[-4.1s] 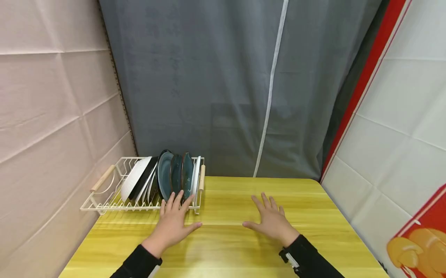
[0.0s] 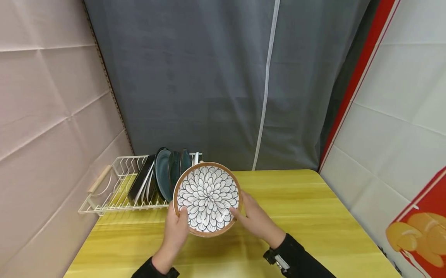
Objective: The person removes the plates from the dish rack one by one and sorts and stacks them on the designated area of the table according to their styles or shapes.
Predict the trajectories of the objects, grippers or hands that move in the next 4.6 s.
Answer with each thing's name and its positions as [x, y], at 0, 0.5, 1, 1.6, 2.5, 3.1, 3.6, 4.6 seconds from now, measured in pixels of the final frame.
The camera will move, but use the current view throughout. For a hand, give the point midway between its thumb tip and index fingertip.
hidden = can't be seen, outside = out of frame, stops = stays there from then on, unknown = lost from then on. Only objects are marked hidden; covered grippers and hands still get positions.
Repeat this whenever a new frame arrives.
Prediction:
white floral plate with brown rim: [208, 199] [228, 203] [246, 205] [279, 201] [309, 198] hidden hidden [307, 191]
left hand: [183, 201] [207, 205] [223, 206] [235, 215] [256, 228] [262, 232] [262, 231] [207, 201]
right hand: [234, 199] [255, 202] [271, 205] [304, 210] [330, 211] unknown

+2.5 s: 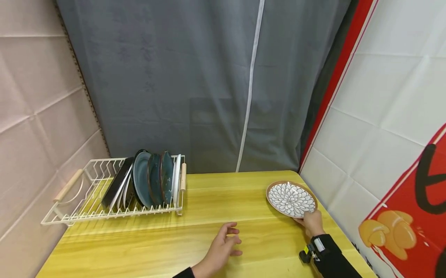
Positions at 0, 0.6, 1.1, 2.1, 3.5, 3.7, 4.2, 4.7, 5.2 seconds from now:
cream plate with dark red rim: [117, 182] [117, 182] [117, 182] [117, 182] [121, 176] [122, 176] [93, 175] [74, 170] [81, 166]
left hand: [240, 232] [246, 236] [246, 235] [190, 206] [119, 182] [118, 181] [80, 184] [47, 183] [51, 186]

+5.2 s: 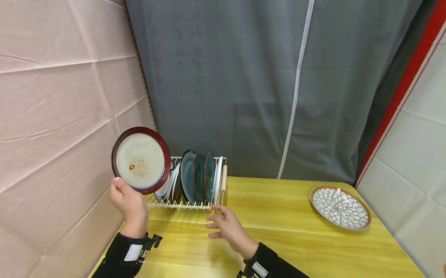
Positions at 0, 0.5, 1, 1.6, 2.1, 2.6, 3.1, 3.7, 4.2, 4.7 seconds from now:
cream plate with dark red rim: [141, 160] [180, 181] [202, 193] [232, 204] [247, 208] [260, 212] [279, 217] [303, 223] [327, 218] [338, 213]
left hand: [120, 174] [152, 191] [173, 199] [203, 204] [222, 206] [235, 209] [254, 213] [272, 221] [275, 228] [276, 232]
right hand: [212, 213] [219, 207] [233, 202] [260, 207] [276, 214] [289, 220] [310, 229] [335, 241] [359, 242] [368, 236]

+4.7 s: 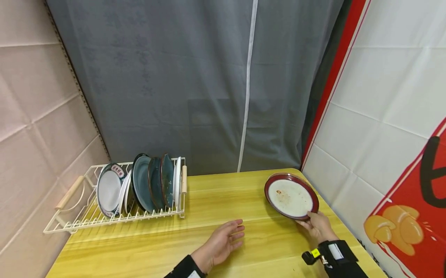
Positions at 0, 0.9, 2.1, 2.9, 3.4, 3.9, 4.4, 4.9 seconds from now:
left hand: [242, 226] [243, 230] [243, 231] [222, 214] [207, 207] [187, 200] [158, 191] [123, 183]
right hand: [315, 213] [315, 205] [309, 195] [269, 196] [246, 197] [226, 198] [211, 202] [203, 208]

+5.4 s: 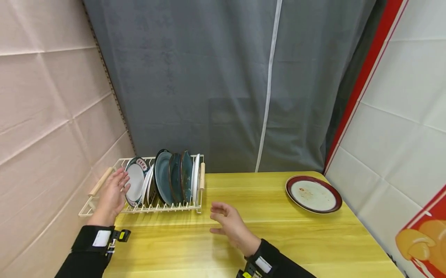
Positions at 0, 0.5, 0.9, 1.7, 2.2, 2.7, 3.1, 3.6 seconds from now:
white plate with teal lettered rim: [136, 181] [136, 181] [136, 181] [134, 181] [128, 178] [119, 169] [117, 160] [136, 158]
left hand: [121, 170] [112, 169] [121, 174] [122, 177] [111, 175] [98, 167] [94, 161] [106, 159]
right hand: [213, 211] [208, 217] [202, 220] [201, 223] [202, 223] [203, 222] [203, 221] [207, 215]

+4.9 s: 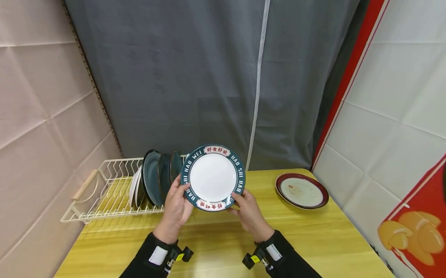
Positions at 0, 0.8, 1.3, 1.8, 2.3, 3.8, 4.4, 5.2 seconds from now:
white plate with teal lettered rim: hidden [240, 184] [265, 184] [290, 186] [303, 188] [304, 191] stops

